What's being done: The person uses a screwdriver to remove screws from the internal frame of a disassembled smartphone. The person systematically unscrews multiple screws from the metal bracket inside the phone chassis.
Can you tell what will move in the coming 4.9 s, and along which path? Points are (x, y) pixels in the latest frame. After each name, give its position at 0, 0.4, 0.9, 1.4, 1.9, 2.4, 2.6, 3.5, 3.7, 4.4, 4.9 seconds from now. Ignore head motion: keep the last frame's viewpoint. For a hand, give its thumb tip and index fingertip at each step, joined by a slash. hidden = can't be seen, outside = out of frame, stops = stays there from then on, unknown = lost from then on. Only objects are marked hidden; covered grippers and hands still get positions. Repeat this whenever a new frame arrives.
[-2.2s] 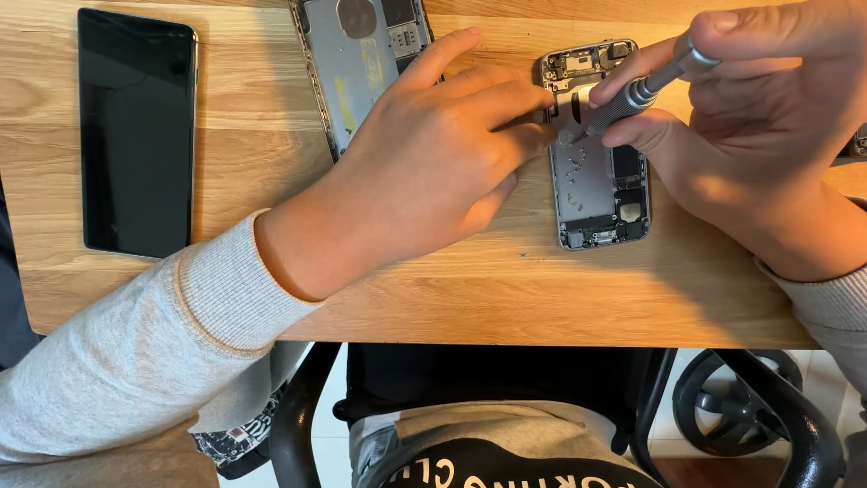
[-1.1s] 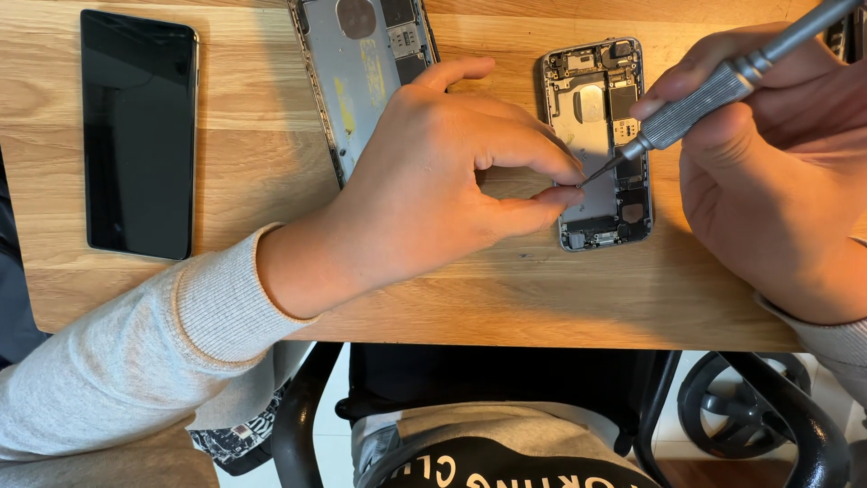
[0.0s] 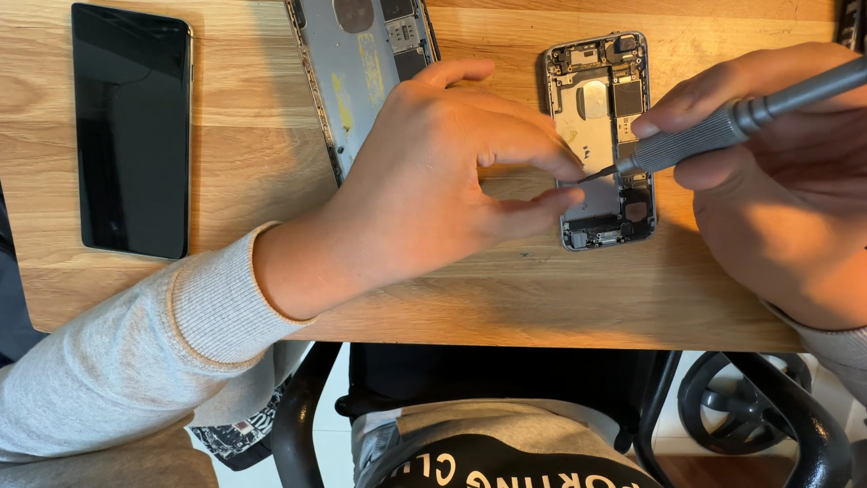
silver precision screwdriver: (732, 123) (730, 6) outside outside outside (702, 124) (688, 123) (686, 128) (708, 29) (641, 1) (630, 6)
left hand: (581, 193)/(574, 190) (534, 161)/(553, 165) (525, 157)/(544, 156) (525, 150)/(534, 158) (521, 147)/(527, 161) (543, 141)/(528, 128) (543, 145)/(529, 134) (533, 134)/(533, 142) (492, 123)/(525, 123) (520, 158)/(533, 169) (517, 160)/(533, 168)
right hand: (692, 146)/(693, 113) (696, 22)/(730, 13) (610, 5)/(620, 1) outside outside (623, 109)/(642, 112) (627, 130)/(642, 124) (625, 127)/(638, 127) (675, 50)/(637, 46) outside/(606, 12) (596, 4)/(598, 16)

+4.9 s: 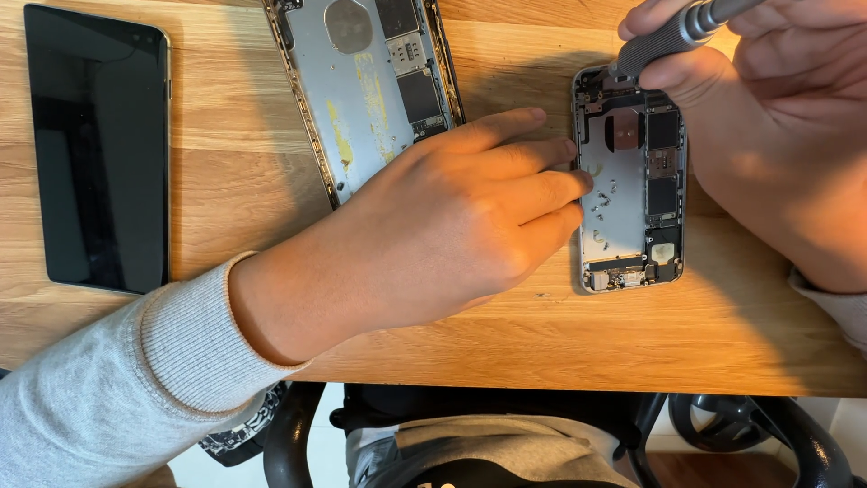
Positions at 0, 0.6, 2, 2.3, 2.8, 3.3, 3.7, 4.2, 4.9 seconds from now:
silver precision screwdriver: (688, 27) (675, 42) hidden (761, 111) (724, 127) (786, 206) (760, 220) (757, 221) (768, 227)
left hand: (548, 199)/(565, 209) (537, 196)/(553, 216) (520, 209)/(559, 222) (519, 213)/(563, 220) (533, 196)/(564, 220) (596, 239)/(598, 234) (595, 247)/(596, 244) (603, 250)/(602, 244) (597, 248)/(590, 252)
right hand: (647, 22)/(649, 36) (692, 37)/(673, 27) unknown

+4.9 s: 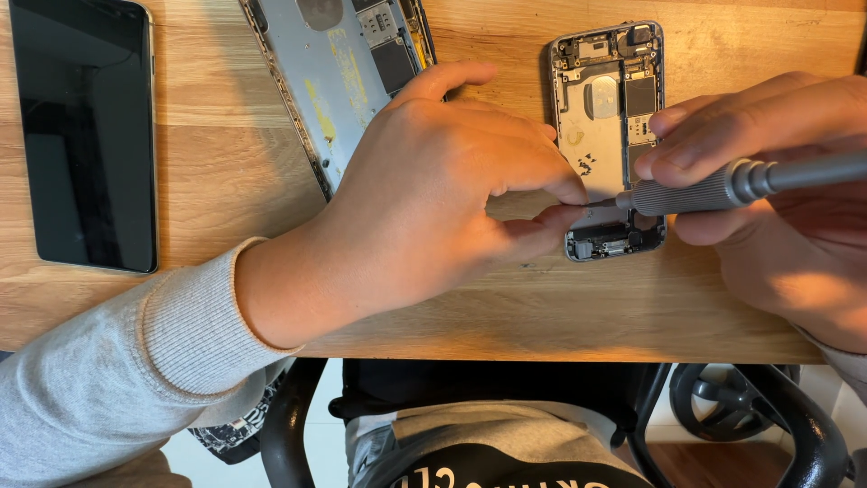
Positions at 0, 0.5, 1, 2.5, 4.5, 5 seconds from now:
silver precision screwdriver: (734, 184) (746, 179) (760, 161) hidden hidden (782, 177)
left hand: (569, 210)/(561, 213) (574, 201)/(563, 215) (593, 225)/(600, 212) (590, 212)/(573, 219) (587, 208)/(574, 214) (579, 234)/(569, 183)
right hand: (708, 186)/(697, 164) (700, 193)/(697, 163) (725, 195)/(714, 150) unknown

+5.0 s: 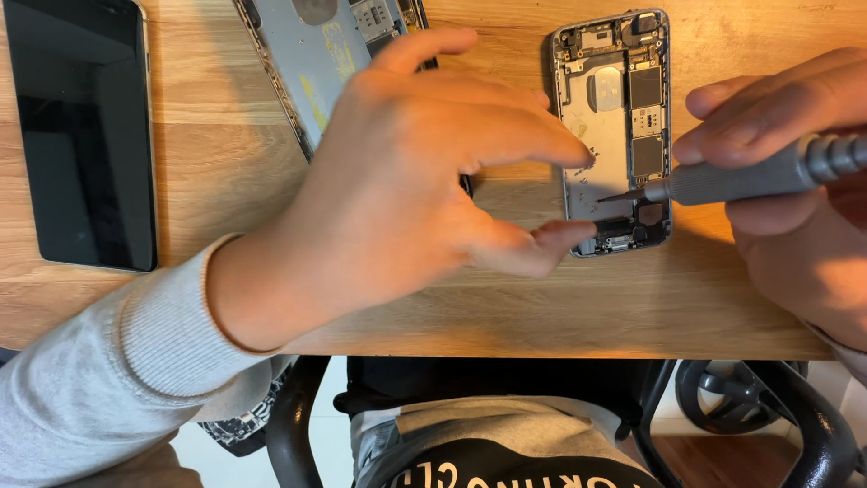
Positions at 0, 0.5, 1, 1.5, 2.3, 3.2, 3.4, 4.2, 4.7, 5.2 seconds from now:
silver precision screwdriver: (793, 167) (741, 71) outside outside outside outside outside outside outside outside
left hand: (581, 228)/(569, 175) (522, 206)/(560, 171) (531, 160)/(552, 158) (531, 155)/(549, 160) (530, 153)/(546, 161) (531, 149)/(540, 164) stops

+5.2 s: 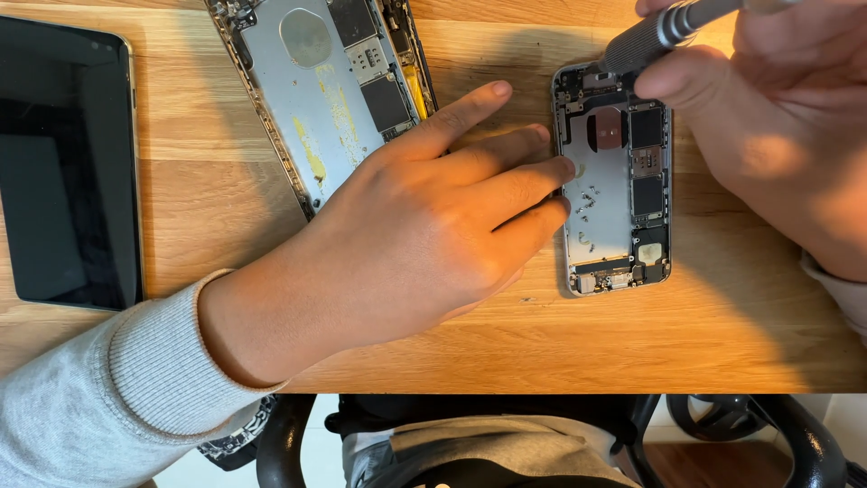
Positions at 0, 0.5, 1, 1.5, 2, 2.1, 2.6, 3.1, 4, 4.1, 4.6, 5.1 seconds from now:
silver precision screwdriver: (669, 27) (708, 12) (716, 141) (794, 161) (777, 198) (775, 196) (778, 198) (777, 239) (777, 246) (799, 246) (780, 212) (770, 218)
left hand: (532, 192)/(545, 205) (535, 224)/(549, 215) (516, 244)/(558, 222) (578, 264)/(577, 229) (603, 298)/(595, 281) (598, 291)/(588, 281) (598, 293)/(582, 286) (586, 281)/(575, 284) (590, 287)/(589, 249) (570, 259)/(588, 234) (550, 222)/(563, 237) (549, 206)/(554, 227)
right hand: (641, 54)/(694, 29) (703, 4)/(689, 14) (679, 161)/(843, 68) (745, 182)/(750, 135) (744, 228)/(724, 180) (747, 224)/(718, 175) (767, 241)/(714, 178) (727, 281)/(707, 211) (731, 276)/(715, 215) (752, 256)/(743, 218) (726, 231)/(735, 201) (717, 238)/(714, 214)

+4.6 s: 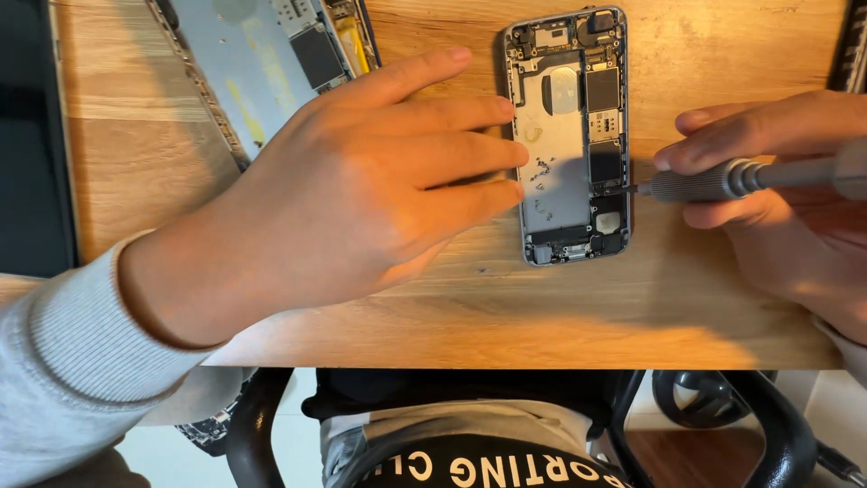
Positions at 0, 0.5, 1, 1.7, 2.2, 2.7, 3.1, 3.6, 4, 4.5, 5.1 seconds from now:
silver precision screwdriver: (738, 178) (730, 185) (721, 187) (709, 224) (708, 209) (703, 218) (691, 231) (679, 213) (671, 163) (684, 122) (748, 135)
left hand: (492, 179)/(507, 197) (494, 164)/(499, 187) (483, 155)/(496, 184) (487, 157)/(494, 189) (477, 153)/(496, 186) (473, 153)/(496, 187) (468, 157)/(497, 190) (459, 176)/(504, 194) (493, 182)/(491, 206) (504, 174)/(467, 202) (524, 235)/(530, 215)
right hand: (687, 199)/(695, 167) (679, 208)/(677, 183) (680, 206)/(681, 174) (720, 201)/(677, 189) (705, 198)/(706, 182) (688, 242)/(711, 194) (748, 230)/(670, 210) (645, 244)/(754, 251) (628, 169)/(689, 138) (629, 130)/(647, 125) (737, 188)/(698, 121)

